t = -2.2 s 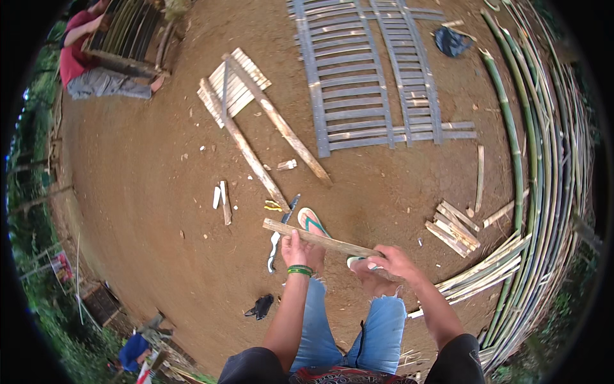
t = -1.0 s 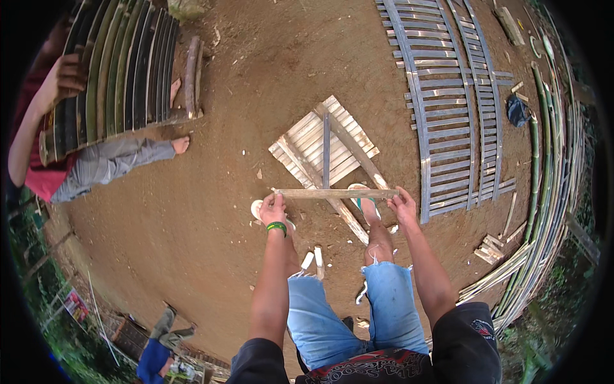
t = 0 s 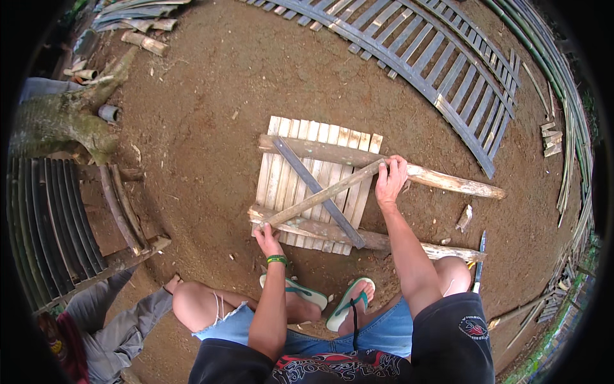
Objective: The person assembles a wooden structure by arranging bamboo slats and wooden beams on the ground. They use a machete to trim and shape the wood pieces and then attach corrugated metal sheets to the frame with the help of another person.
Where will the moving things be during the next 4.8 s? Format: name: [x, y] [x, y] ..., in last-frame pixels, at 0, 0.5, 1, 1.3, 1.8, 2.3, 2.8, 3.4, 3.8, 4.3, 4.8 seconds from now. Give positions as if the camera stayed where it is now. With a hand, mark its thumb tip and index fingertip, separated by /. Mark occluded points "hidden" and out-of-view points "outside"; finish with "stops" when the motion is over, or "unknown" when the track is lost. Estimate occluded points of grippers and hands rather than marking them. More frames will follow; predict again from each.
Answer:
light bamboo slat: [326, 194] [322, 189] [317, 188] [319, 187] [325, 186] [322, 192] [323, 191] [334, 182] stops
left hand: [264, 222]/[263, 222] [269, 216]/[266, 216] [267, 211]/[260, 214] [266, 212]/[254, 210] [300, 199]/[285, 186] [303, 203]/[288, 203] stops
right hand: [381, 164]/[386, 158] [380, 161]/[383, 152] [374, 160]/[381, 149] [371, 161]/[380, 149] [373, 160]/[380, 151] [375, 152]/[377, 151] [376, 151]/[377, 150] [383, 153]/[385, 151] [377, 158]/[380, 154] [372, 155]/[378, 153] [378, 152]/[378, 154]

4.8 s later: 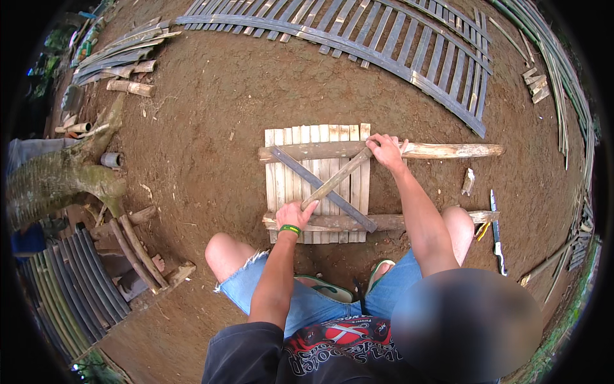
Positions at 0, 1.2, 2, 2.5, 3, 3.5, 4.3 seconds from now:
light bamboo slat: [333, 181] [334, 182] [265, 222] [307, 201] [314, 199] [319, 188] [326, 181]
left hand: [316, 204]/[300, 210] [318, 200]/[302, 210] [248, 238]/[234, 245] [291, 231]/[275, 231] [290, 229]/[273, 226] [292, 220]/[282, 211] [300, 215]/[289, 206]
right hand: [370, 142]/[371, 143] [376, 134]/[376, 140] [369, 130]/[370, 136] [369, 145]/[377, 141] [349, 162]/[348, 169] [354, 157]/[352, 163] [358, 149]/[355, 151]

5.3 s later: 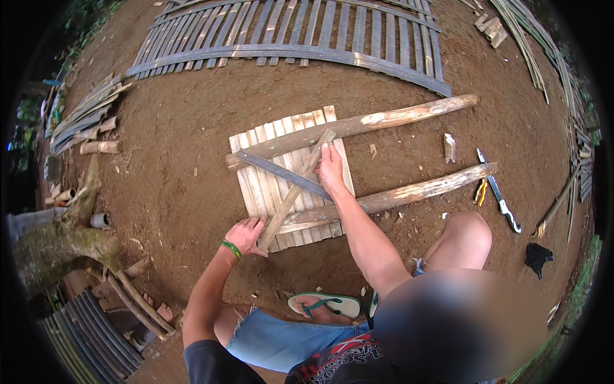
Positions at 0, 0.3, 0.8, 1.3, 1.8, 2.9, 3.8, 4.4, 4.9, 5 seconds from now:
light bamboo slat: [296, 190] [294, 189] [296, 187] [297, 188] [300, 187] [301, 188] [314, 183] [304, 183] stops
left hand: [264, 255]/[262, 220] [263, 253]/[259, 226] [266, 252]/[260, 223] [269, 251]/[262, 223] [268, 249]/[262, 220] [271, 248]/[259, 224] [279, 243]/[270, 219] stops
right hand: [324, 144]/[317, 147] [318, 148]/[313, 148] [317, 153]/[312, 157] [318, 153]/[316, 161] [320, 153]/[319, 163] [310, 158]/[324, 161] [323, 158]/[336, 157] [312, 160]/[324, 156] [303, 160]/[318, 155] [304, 159]/[318, 154]

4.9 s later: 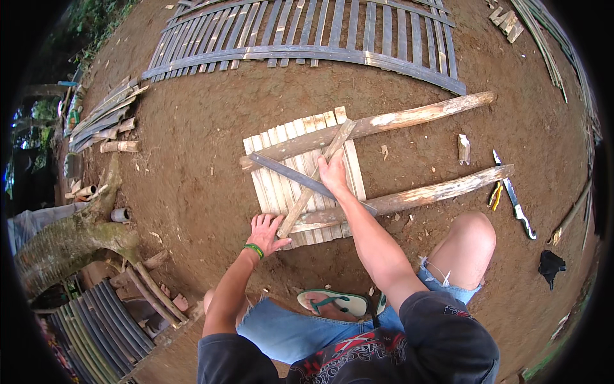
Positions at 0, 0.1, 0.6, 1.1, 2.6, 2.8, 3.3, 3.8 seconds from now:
left hand: [291, 239]/[282, 214] [291, 239]/[282, 214] [290, 233]/[279, 210] [292, 234]/[275, 211] [256, 277]/[251, 294] outside outside unknown
right hand: [321, 155]/[336, 151] [321, 154]/[336, 150] [358, 165]/[363, 165] [468, 251]/[467, 253] [552, 95]/[554, 109] outside/[501, 7] outside outside

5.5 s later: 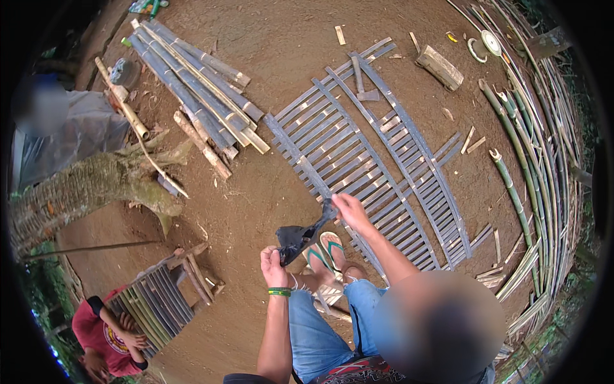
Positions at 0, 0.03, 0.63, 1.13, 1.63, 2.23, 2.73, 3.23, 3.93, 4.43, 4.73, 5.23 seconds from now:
black plastic bag: [297, 237] [295, 229] [311, 115] [303, 121] [314, 178] [276, 264] [276, 289] [324, 332] [357, 328] [351, 322] [354, 313] [354, 320]
hatchet: [361, 81] [361, 81] [361, 81] [369, 93] [320, 301] [269, 356] [324, 373] [339, 342] [342, 329] stops
left hand: [276, 250]/[276, 248] [274, 241]/[274, 238] [283, 133]/[283, 131] [285, 142]/[287, 140] [274, 185]/[277, 179] [250, 244]/[253, 241] [259, 282]/[257, 275] [307, 330]/[306, 327] [348, 319]/[350, 318] [349, 313]/[352, 311] [351, 305]/[357, 300] [353, 305]/[357, 301]
right hand: [334, 198]/[335, 205] [336, 186]/[337, 192] [354, 90]/[368, 86] [361, 100]/[374, 97] [313, 299]/[318, 305] [266, 355]/[265, 357] [318, 370]/[320, 372] [331, 343]/[339, 341] [348, 323]/[351, 321] [356, 309]/[356, 307] [360, 304]/[361, 302] [360, 313]/[361, 311]

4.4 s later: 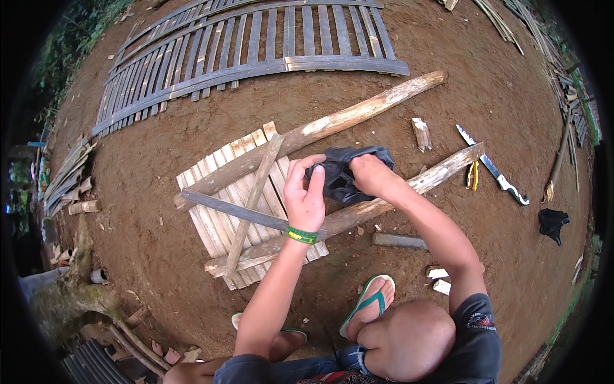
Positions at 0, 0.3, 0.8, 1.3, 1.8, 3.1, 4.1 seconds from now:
hatchet: [407, 242] [407, 242] [407, 242] [407, 242] [411, 241] [300, 159] [288, 149]
left hand: [321, 169]/[321, 158] [341, 175]/[327, 151] [335, 166]/[321, 144] [365, 184]/[362, 179] [267, 141]/[265, 139] [275, 142]/[272, 139] [275, 145]/[271, 141]
right hand: [360, 171]/[356, 168] [366, 166]/[365, 161] [370, 160]/[370, 157] [372, 176]/[368, 174] [405, 236]/[413, 234] [302, 177]/[310, 159] [295, 169]/[302, 151]

